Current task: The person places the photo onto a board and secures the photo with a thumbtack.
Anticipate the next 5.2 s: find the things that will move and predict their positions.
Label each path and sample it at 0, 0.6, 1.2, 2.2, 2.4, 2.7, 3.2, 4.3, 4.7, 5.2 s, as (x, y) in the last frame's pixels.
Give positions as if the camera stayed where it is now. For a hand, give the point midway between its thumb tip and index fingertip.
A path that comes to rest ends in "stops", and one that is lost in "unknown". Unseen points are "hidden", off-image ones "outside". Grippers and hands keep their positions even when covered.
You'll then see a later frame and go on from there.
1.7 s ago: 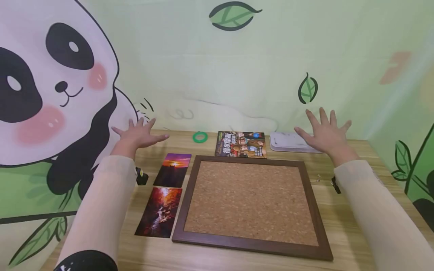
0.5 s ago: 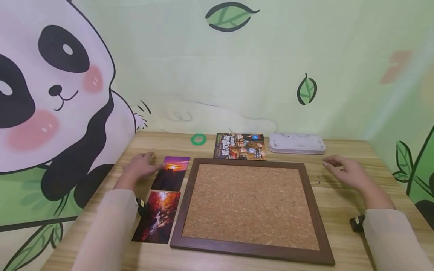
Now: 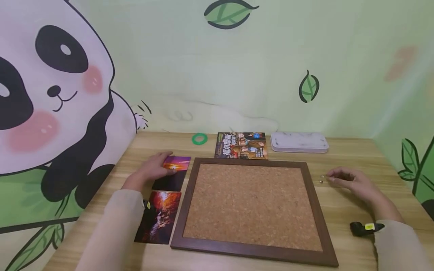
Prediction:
purple sunset photo: (172, 174) (173, 174) (174, 173) (170, 170) (172, 164) (172, 157) (182, 164) (212, 188) (212, 192) (212, 193)
small metal thumbtack: (321, 181) (321, 182) (321, 182) (321, 181) (321, 181) (317, 174) (293, 157) (217, 156) (216, 165) (216, 172)
left hand: (175, 159) (176, 162) (174, 162) (170, 152) (170, 145) (168, 138) (178, 141) (204, 165) (203, 169) (203, 170)
right hand: (317, 174) (311, 178) (311, 178) (311, 178) (311, 177) (306, 171) (283, 157) (216, 155) (214, 163) (213, 170)

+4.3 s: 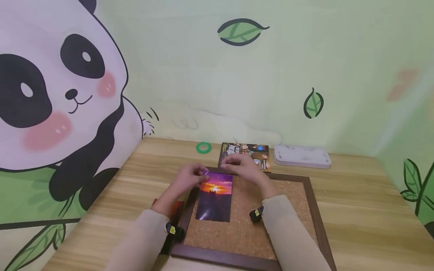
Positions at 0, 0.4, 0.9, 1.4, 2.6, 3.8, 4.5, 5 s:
small metal thumbtack: (222, 164) (220, 174) (219, 181) stops
right hand: (220, 163) (218, 172) (217, 178) stops

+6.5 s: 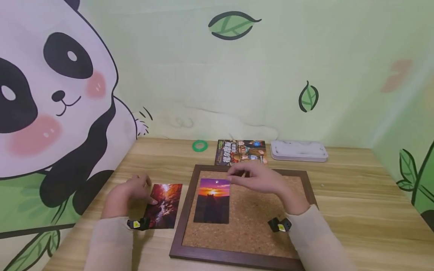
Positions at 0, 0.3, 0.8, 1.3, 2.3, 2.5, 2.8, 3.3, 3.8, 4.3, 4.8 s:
red autumn stream photo: (163, 205) (163, 203) (164, 200) (170, 192) (204, 175) (207, 178) (210, 180) (227, 183) (253, 191) (259, 182) (258, 188)
left hand: (156, 189) (158, 182) (161, 183) (161, 174) (187, 161) (190, 163) (191, 165) (206, 165) (234, 175) stops
right hand: (226, 176) (270, 168) (317, 172) (313, 180) (311, 179) (312, 176) stops

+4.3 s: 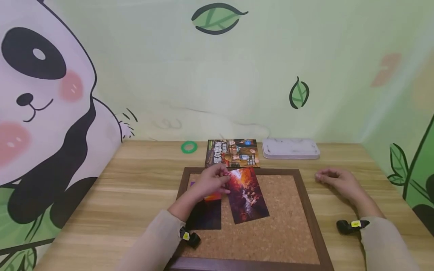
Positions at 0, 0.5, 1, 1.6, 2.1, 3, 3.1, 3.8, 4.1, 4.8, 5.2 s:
red autumn stream photo: (246, 195) (247, 200) (244, 203) stops
small metal thumbtack: (317, 176) (316, 176) (299, 168) (240, 179) stops
left hand: (227, 174) (229, 177) (227, 179) (227, 179) (229, 180) (231, 184) stops
right hand: (307, 172) (306, 173) (289, 166) (236, 173) (237, 177) stops

